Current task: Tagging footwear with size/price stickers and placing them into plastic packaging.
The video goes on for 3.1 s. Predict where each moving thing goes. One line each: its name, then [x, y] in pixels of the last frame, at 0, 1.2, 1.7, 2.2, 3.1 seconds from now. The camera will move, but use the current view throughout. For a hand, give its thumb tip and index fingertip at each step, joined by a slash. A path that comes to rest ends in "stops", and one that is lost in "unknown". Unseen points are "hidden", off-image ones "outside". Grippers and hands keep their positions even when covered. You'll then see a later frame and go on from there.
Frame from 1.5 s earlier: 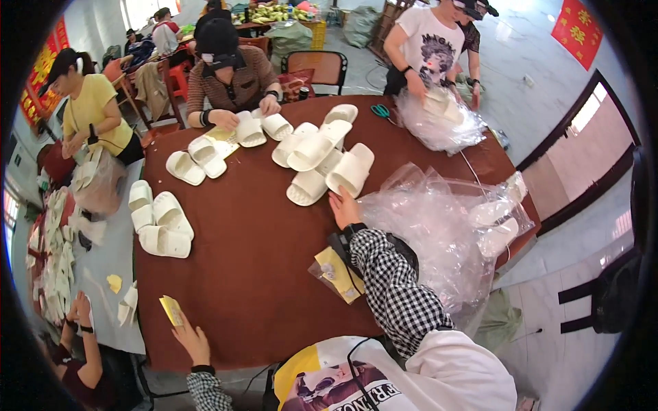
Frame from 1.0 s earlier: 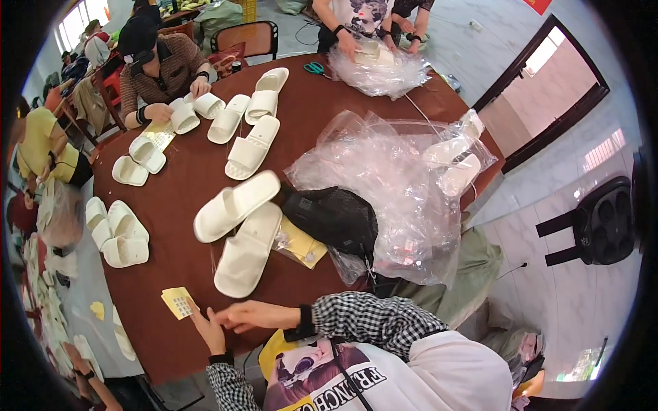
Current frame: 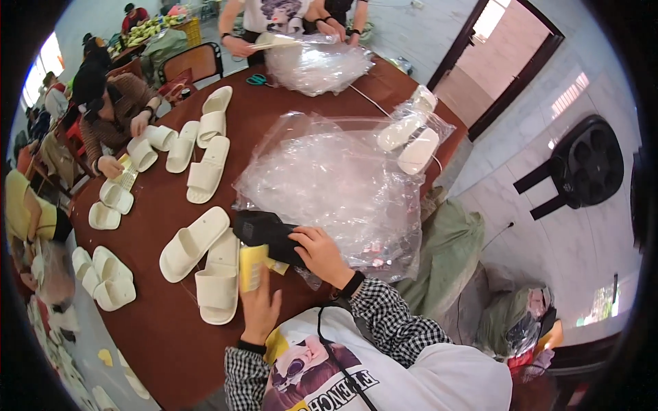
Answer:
yellow sticker sheet: [252, 267] [327, 213] [348, 186] [344, 186] [305, 216]
black waist bag: [269, 235] [278, 227] [283, 226] [283, 226] [276, 229]
bunch of clear plastic bags: [331, 195] [319, 172] [319, 167] [319, 168] [344, 151]
left hand: [279, 293]/[265, 264] [328, 244]/[328, 228] [360, 221]/[351, 188] [355, 221]/[339, 198] [318, 248]/[307, 226]
right hand: [302, 247]/[298, 235] [351, 161]/[347, 143] [352, 172]/[347, 168] [358, 177]/[359, 153] [398, 163]/[388, 155]

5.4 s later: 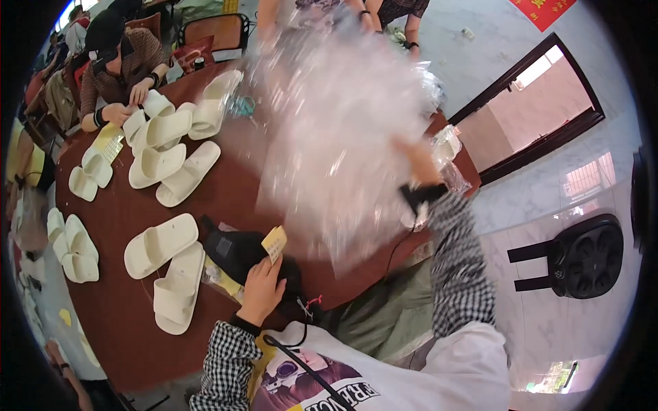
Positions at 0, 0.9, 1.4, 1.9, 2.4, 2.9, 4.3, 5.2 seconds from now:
yellow sticker sheet: [275, 242] [213, 290] [206, 298] [198, 310] [161, 318] [193, 278] [133, 302] [153, 329]
cream slide slipper: [161, 246] [161, 246] [161, 246] [161, 246] [161, 246] [161, 246] [182, 301] [182, 304]
cream slide slipper: [178, 290] [178, 290] [178, 290] [178, 290] [178, 290] [175, 293] [162, 327] [160, 327]
bunch of clear plastic bags: [339, 139] [379, 74] [360, 71] [350, 87] stops
left hand: [283, 282]/[280, 257] [240, 317]/[231, 302] [233, 325]/[223, 310] [226, 336]/[210, 314] [190, 339]/[174, 320] [201, 304]/[196, 289] [162, 332]/[139, 311] [193, 347]/[159, 332]
right hand: [401, 154]/[391, 141] [385, 108]/[380, 111] [368, 102]/[363, 109] [379, 115]/[380, 112] [300, 295]/[304, 257] [297, 286]/[292, 257] [223, 316]/[212, 285] [225, 308]/[224, 305]

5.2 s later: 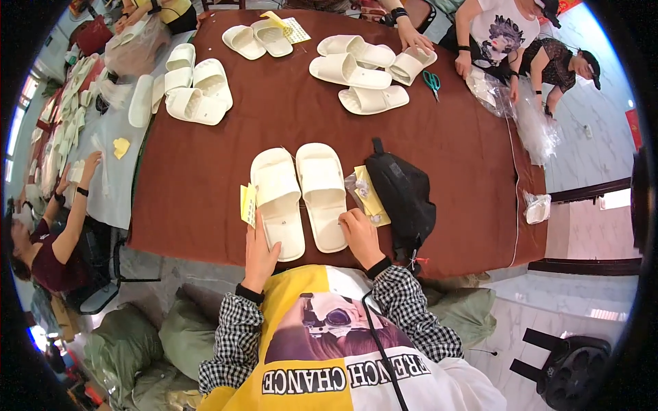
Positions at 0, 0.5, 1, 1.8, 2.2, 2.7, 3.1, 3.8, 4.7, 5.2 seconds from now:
yellow sticker sheet: [248, 203] [249, 205] [250, 206] [280, 220] [302, 226] [307, 228] [301, 232] [291, 231] [309, 221] [310, 229]
single clear plastic bag: [490, 90] [490, 90] [490, 90] [490, 90] [490, 90] [490, 90] [490, 90] [425, 154] [457, 241] [467, 233]
left hand: [277, 244]/[256, 210] [278, 246]/[256, 213] [277, 248]/[256, 214] [280, 242]/[282, 225] [297, 244]/[294, 226] [294, 242]/[291, 232] [297, 245]/[293, 236] [280, 242]/[275, 234] [298, 232]/[297, 222] [296, 236]/[293, 228]
right hand: [343, 224]/[344, 221] [343, 222]/[345, 219] [366, 193]/[370, 190] [357, 208]/[360, 200] [315, 239]/[310, 221] [313, 237]/[309, 223] [308, 245]/[308, 237] [382, 193]/[393, 166] [471, 266]/[474, 260] [424, 230]/[432, 213]

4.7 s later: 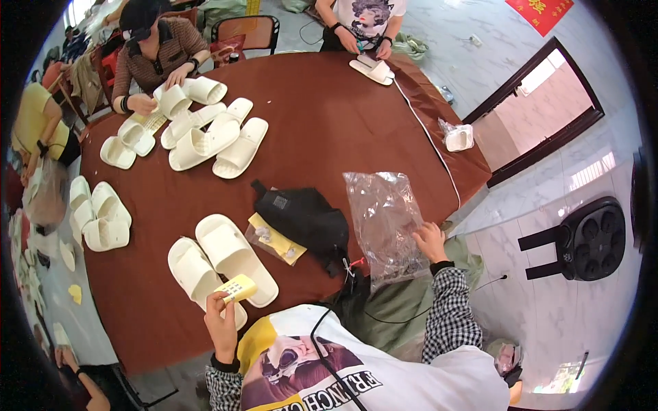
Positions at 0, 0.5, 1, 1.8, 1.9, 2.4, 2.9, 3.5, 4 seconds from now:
yellow sticker sheet: [236, 289] [241, 294] [245, 294] [244, 295] [244, 295] [242, 296] [235, 296] [186, 295] [182, 301]
single clear plastic bag: [386, 226] [388, 216] [381, 213] [370, 218] stops
left hand: [233, 302]/[227, 295] [233, 307]/[228, 300] [238, 306]/[235, 299] [239, 307]/[235, 300] [238, 308]/[234, 301] [237, 308]/[233, 301] [231, 311]/[225, 303] [195, 315]/[188, 302] [241, 318]/[192, 300]
right hand: [417, 237]/[417, 230] [350, 234]/[349, 215] [346, 233]/[344, 224] [342, 231]/[340, 229] [341, 230]/[334, 233] [341, 228]/[336, 228] [340, 239]/[338, 237] [264, 279]/[259, 275] [226, 293]/[225, 290]

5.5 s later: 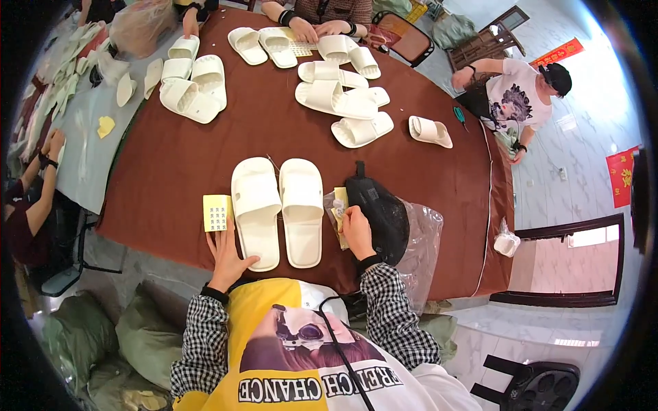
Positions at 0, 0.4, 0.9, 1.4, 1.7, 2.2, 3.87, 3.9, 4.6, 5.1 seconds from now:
yellow sticker sheet: hidden hidden hidden [216, 212] [212, 212] [254, 228] [275, 251] [275, 252] [273, 249] [270, 247]
right hand: [344, 214]/[347, 216] [342, 212]/[347, 214] [341, 212]/[348, 210] [344, 214]/[348, 210] [329, 231]/[332, 226] [296, 255]/[294, 249] [280, 267]/[281, 261] stops

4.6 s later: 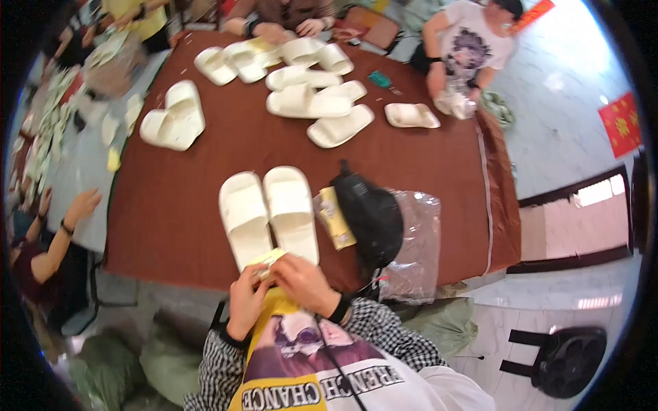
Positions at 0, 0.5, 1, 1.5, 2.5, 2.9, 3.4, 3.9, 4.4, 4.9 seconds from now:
yellow sticker sheet: [267, 262] [264, 260] [240, 251] [231, 260] [235, 258] [235, 257] [239, 260] [217, 243] [212, 242] [217, 235]
left hand: [269, 279]/[264, 267] [261, 276]/[259, 265] [236, 272]/[233, 259] [229, 277]/[225, 264] [232, 275]/[229, 262] [233, 275]/[229, 262] [228, 270]/[226, 261] [213, 263]/[211, 249] [212, 264]/[210, 250] [216, 262]/[216, 245]
right hand: [276, 277]/[277, 271] [273, 276]/[275, 269] [313, 238]/[317, 236] [302, 237]/[304, 237] [299, 234]/[304, 230] [297, 239]/[302, 233] stops

